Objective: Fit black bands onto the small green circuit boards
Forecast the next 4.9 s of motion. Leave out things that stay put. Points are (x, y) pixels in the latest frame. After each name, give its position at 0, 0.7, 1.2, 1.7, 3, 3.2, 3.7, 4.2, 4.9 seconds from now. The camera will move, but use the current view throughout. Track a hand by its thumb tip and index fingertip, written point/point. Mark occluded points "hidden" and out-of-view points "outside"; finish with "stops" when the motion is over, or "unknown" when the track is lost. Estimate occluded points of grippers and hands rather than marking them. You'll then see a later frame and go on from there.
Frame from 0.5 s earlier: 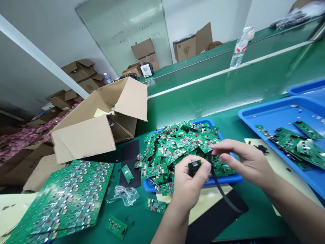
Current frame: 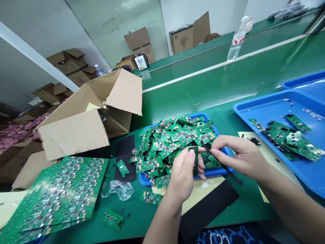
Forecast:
black foam band strip: (223, 166) (221, 170) (221, 170) (209, 150) (209, 137) (209, 142) (225, 133) (227, 173) (243, 176)
small green circuit board: (194, 160) (201, 165) (202, 166) (203, 164) (199, 157) (200, 156) (208, 154) (201, 154) (209, 154)
left hand: (194, 149)/(207, 153) (202, 154)/(211, 147) (203, 153)/(213, 149) (202, 150)/(206, 166) (196, 151)/(211, 148) (208, 159)/(209, 141) (210, 160)/(211, 143) (201, 158)/(203, 144) (211, 162)/(210, 143)
right hand: (212, 152)/(216, 158) (210, 158)/(214, 164) (210, 156)/(214, 163) (211, 151)/(215, 156) (231, 134)/(240, 112) (219, 151)/(215, 148) (218, 157)/(216, 157) (220, 154)/(215, 165) (213, 158)/(218, 165)

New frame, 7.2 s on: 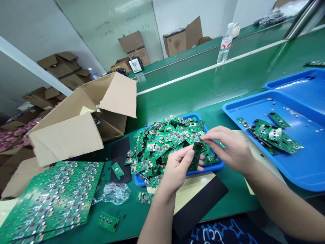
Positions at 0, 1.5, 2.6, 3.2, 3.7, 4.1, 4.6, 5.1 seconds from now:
black foam band strip: (204, 141) (223, 160) (207, 150) (207, 154) (207, 124) (205, 129) (202, 122) (258, 104)
small green circuit board: (196, 156) (196, 152) (204, 150) (184, 149) (200, 146) (200, 148) (205, 147) (259, 128)
left hand: (194, 151)/(201, 144) (188, 155)/(195, 146) (201, 159)/(203, 142) (180, 149)/(185, 144) (202, 156)/(197, 141) (203, 157)/(202, 144) (202, 154)/(205, 144) (220, 172)/(224, 162)
right hand: (206, 141)/(201, 142) (208, 149)/(204, 162) (207, 154)/(219, 161) (208, 152)/(203, 152) (205, 146)/(207, 125) (203, 147)/(205, 128) (207, 134)/(206, 118) (256, 120)/(259, 99)

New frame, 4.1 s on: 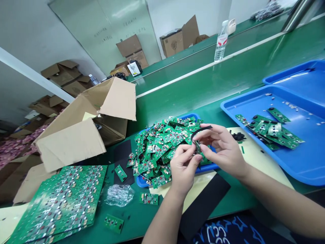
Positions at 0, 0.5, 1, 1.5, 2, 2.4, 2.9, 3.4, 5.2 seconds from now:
black foam band strip: (201, 129) (198, 122) (255, 101) (185, 121) (190, 113) (189, 128) (199, 149) (186, 141) hidden
small green circuit board: (198, 148) (203, 147) (258, 125) hidden hidden hidden hidden hidden hidden
small green circuit board: hidden hidden hidden (200, 138) (198, 140) (198, 158) (187, 157) (186, 162) (187, 161)
left hand: (201, 156)/(200, 143) (199, 153)/(203, 143) (218, 171)/(222, 160) (200, 158)/(207, 154) (194, 153)/(188, 148) (200, 161)/(199, 148) (193, 156)/(189, 151) (197, 159)/(191, 165) (187, 153)/(195, 149)
right hand: (200, 147)/(201, 128) (204, 134)/(202, 118) (254, 117)/(256, 96) (195, 142)/(189, 119) (201, 142)/(192, 115) (204, 160)/(190, 128) (202, 152)/(197, 152) (199, 150)/(184, 145) unknown

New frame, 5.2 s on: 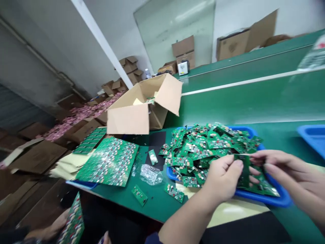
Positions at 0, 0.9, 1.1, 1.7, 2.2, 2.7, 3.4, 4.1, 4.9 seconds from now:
black foam band strip: hidden (249, 161) (248, 159) (248, 160) (255, 161) (255, 157) (271, 150) (278, 169) hidden
small green circuit board: (242, 171) (245, 168) (245, 166) (247, 167) (247, 176) (248, 175) (258, 162) (257, 160) (264, 166)
left hand: (248, 162)/(255, 163) (245, 164)/(254, 159) (247, 165)/(254, 158) (249, 165)/(259, 163) (245, 158)/(254, 168) (250, 157)/(248, 177) (256, 170)/(259, 148) (251, 168)/(257, 147) (264, 175)/(262, 157)

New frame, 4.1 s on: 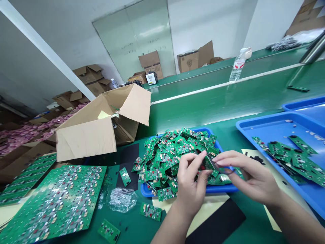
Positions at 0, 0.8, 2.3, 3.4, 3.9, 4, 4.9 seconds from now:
small green circuit board: (209, 163) (214, 167) (220, 175) (214, 167) (213, 166) (214, 166) (216, 167)
left hand: (207, 171)/(207, 152) (216, 175)/(212, 159) (223, 175)/(229, 180) (210, 170)/(212, 157) (205, 168)/(212, 159) (205, 168)/(212, 159) (210, 172)/(218, 159)
right hand: (225, 170)/(217, 167) (222, 173)/(227, 183) (225, 160)/(224, 162) (224, 168)/(220, 167) (225, 166)/(225, 177) (223, 168)/(228, 178) (222, 169)/(225, 177)

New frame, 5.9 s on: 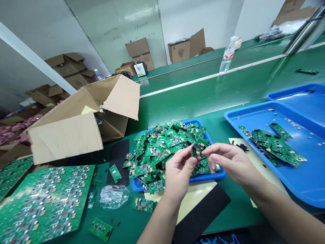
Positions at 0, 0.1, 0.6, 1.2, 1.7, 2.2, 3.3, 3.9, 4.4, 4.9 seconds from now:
small green circuit board: (196, 153) (201, 153) (204, 159) (205, 170) (226, 153) hidden hidden hidden hidden hidden
black foam sheet on yellow backing: (199, 211) (199, 211) (199, 211) (199, 211) (199, 211) (197, 217) (205, 212) stops
left hand: (196, 158)/(196, 147) (204, 163)/(200, 148) (210, 168)/(205, 156) (207, 161)/(206, 161) (206, 166)/(206, 158) (184, 240)/(178, 215) outside/(189, 219) (188, 230)/(185, 223) (183, 228)/(183, 224) (181, 230)/(181, 229)
right hand: (209, 157)/(205, 157) (207, 158)/(204, 157) (208, 156)/(210, 162) (206, 153)/(202, 155) (217, 139)/(215, 143) (276, 141)/(286, 142) (208, 211)/(196, 201) (194, 223)/(187, 216) (192, 218)/(190, 219) (190, 219)/(186, 220)

